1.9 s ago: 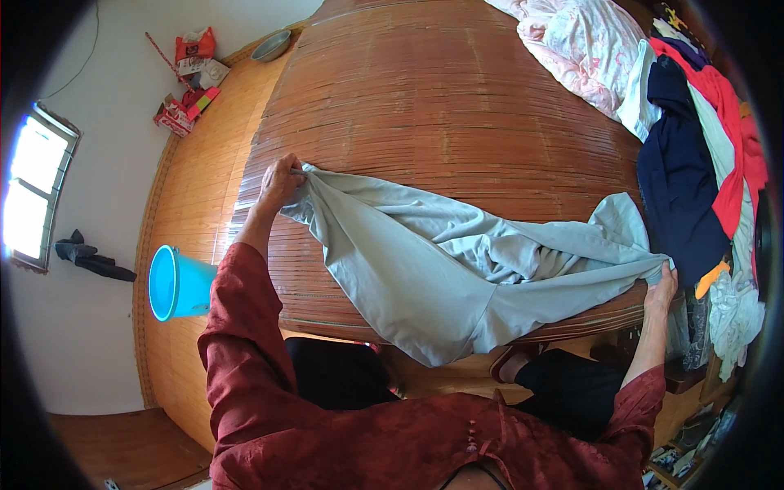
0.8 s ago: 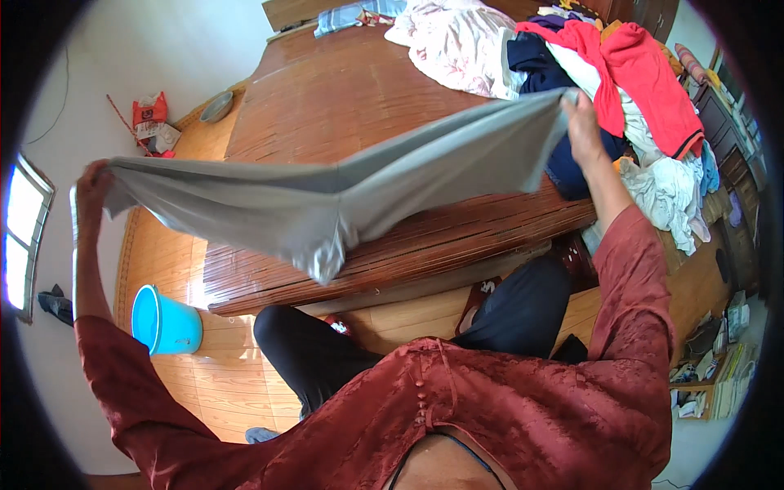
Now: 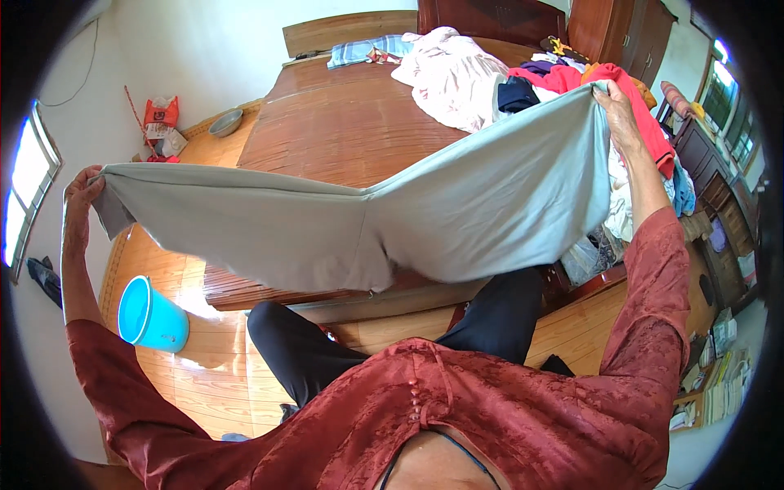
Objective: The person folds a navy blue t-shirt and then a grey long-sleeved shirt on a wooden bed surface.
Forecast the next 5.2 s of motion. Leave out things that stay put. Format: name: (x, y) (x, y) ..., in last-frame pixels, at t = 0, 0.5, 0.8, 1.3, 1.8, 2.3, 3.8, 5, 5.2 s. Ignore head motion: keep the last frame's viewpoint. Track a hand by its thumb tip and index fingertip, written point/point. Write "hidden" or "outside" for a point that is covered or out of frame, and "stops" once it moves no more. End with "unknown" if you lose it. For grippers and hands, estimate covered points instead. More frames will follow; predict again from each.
grey long-sleeved shirt: (380, 230) (403, 229) (447, 257) (428, 288) (274, 135) (321, 180) (358, 219) (357, 210) (357, 209)
left hand: (100, 175)/(104, 174) (117, 163)/(126, 154) (222, 297)/(202, 257) (206, 327)/(202, 309) (65, 138)/(69, 133) (261, 311)/(259, 308) (322, 218)/(311, 211) (323, 222)/(302, 205) (323, 221)/(303, 205)
right hand: (594, 87)/(589, 85) (620, 96)/(614, 92) (638, 112)/(635, 110) (616, 114)/(609, 112) (458, 23)/(459, 24) (456, 169)/(450, 167) (469, 173)/(474, 174) (426, 193)/(433, 192) (420, 196)/(426, 194)

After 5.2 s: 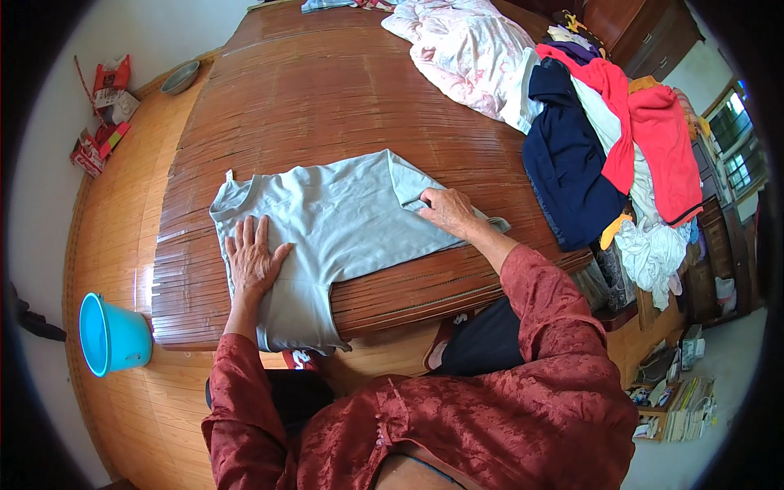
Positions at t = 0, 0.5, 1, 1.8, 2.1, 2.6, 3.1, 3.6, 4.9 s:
right hand: (421, 210)/(428, 204) (470, 153)/(476, 146) (443, 195)/(439, 191) (465, 147)/(462, 146) (469, 150)/(467, 154) (454, 151)/(452, 147) (425, 146)/(430, 134) (469, 171)/(480, 154) (355, 206)/(356, 176)

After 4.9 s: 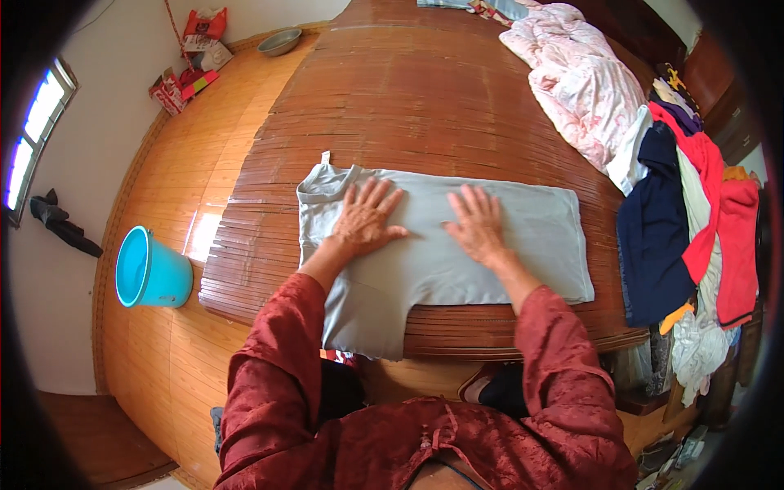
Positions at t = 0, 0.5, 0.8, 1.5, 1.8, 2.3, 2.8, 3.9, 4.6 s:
left hand: (409, 232)/(398, 188) (327, 172)/(326, 161) (327, 172)/(332, 165) (329, 170)/(324, 161) (360, 159)/(356, 150) (354, 169)/(352, 166) (412, 231)/(400, 191) (385, 251)/(367, 210) (445, 312)/(439, 263)
right hand: (453, 223)/(460, 193) (552, 217)/(567, 197) (551, 218)/(566, 198) unknown

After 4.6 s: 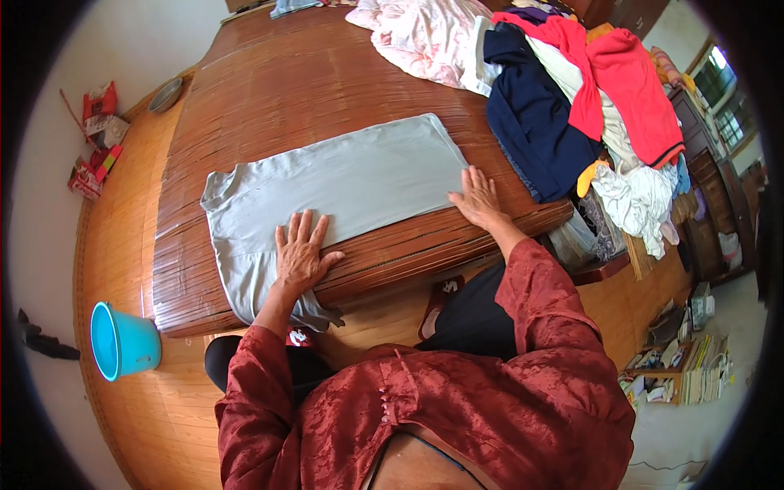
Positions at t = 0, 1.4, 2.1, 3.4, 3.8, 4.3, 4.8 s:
left hand: (344, 253)/(324, 216) (264, 209)/(248, 179) (291, 241)/(262, 214) (300, 233)/(281, 200) (268, 230)/(243, 204) (308, 191)/(295, 162) (287, 196)/(269, 167)
right hand: (449, 193)/(467, 167) (416, 143)/(430, 118) (371, 197)/(379, 167) (332, 206)/(337, 174) unknown

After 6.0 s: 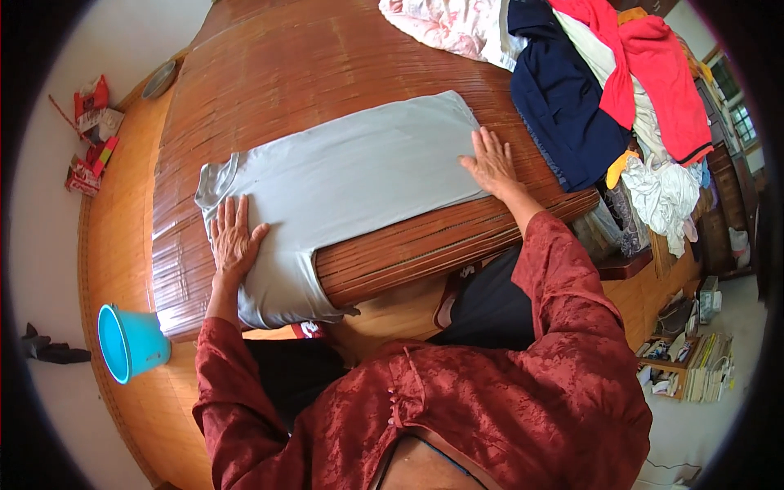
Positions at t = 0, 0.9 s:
left hand: (267, 225)/(242, 196) (349, 242)/(320, 201)
right hand: (455, 158)/(472, 130) (405, 193)/(419, 156)

